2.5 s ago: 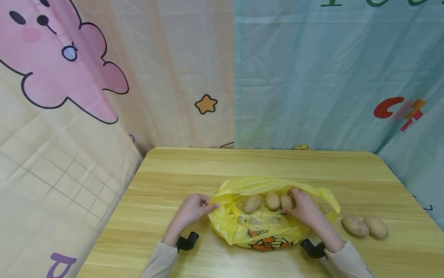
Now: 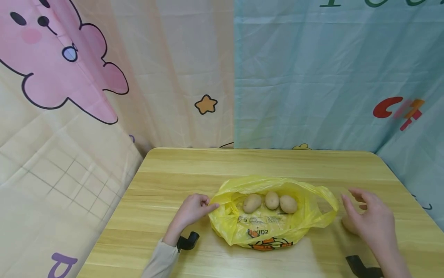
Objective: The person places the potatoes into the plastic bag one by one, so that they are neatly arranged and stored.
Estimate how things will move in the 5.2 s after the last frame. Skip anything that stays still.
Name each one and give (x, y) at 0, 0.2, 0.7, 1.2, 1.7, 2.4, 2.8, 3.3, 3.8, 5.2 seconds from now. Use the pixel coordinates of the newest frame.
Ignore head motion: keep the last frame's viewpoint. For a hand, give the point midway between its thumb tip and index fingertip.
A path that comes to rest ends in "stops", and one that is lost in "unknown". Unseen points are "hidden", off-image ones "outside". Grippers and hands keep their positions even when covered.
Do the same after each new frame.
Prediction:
right hand: (347, 195) (347, 199) (344, 212) (341, 219) (343, 222) (347, 221) (347, 221) (347, 221) (347, 221) (350, 218)

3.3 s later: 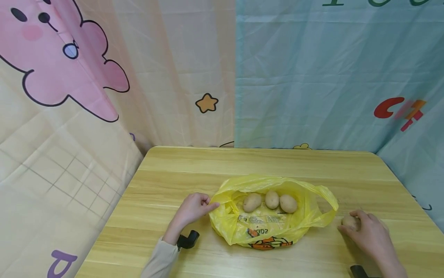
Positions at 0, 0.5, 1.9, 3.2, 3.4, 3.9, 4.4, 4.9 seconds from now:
potato with dark spots: (353, 224) (353, 224) (356, 222) (358, 214) (358, 214) (356, 212) (351, 210) (344, 208)
right hand: (347, 221) (346, 221) (350, 218) (355, 211) (354, 211) (350, 210) (346, 209) (339, 207)

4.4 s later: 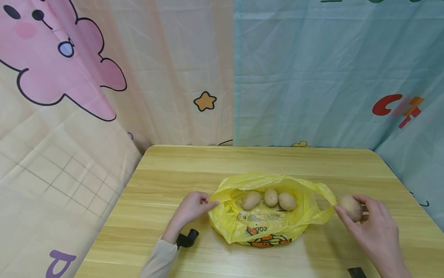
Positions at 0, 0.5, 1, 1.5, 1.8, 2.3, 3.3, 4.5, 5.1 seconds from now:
potato with dark spots: (350, 208) (343, 206) (333, 205) (319, 204) (310, 201) (297, 198) (273, 199) (266, 209) (264, 212)
right hand: (344, 207) (337, 204) (328, 203) (315, 204) (305, 202) (293, 198) (268, 202) (260, 212) (257, 215)

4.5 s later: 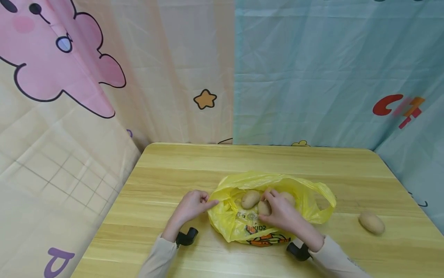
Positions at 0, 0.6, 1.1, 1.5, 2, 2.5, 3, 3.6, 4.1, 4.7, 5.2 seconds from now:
right hand: (259, 211) (256, 214) (256, 214) (256, 214) (257, 212) (259, 210) (264, 206) (276, 198) (291, 190) (322, 184) (341, 184)

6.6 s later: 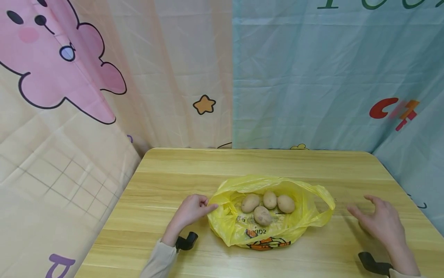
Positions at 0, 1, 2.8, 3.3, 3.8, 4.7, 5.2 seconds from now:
smooth oval potato: (371, 225) (371, 225) (372, 223) (371, 221) (371, 217) (369, 211) (367, 208)
right hand: (359, 203) (359, 210) (366, 216) (366, 215) (364, 211) (363, 207) (361, 204)

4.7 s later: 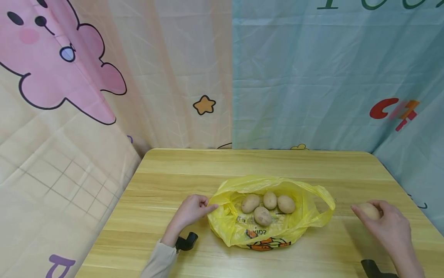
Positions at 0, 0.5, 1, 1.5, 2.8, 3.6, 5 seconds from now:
smooth oval potato: (369, 212) (368, 209) (365, 207) (361, 206) (321, 202) (296, 201) (281, 211)
right hand: (364, 207) (362, 205) (358, 204) (351, 203) (313, 203) (290, 201) (276, 211)

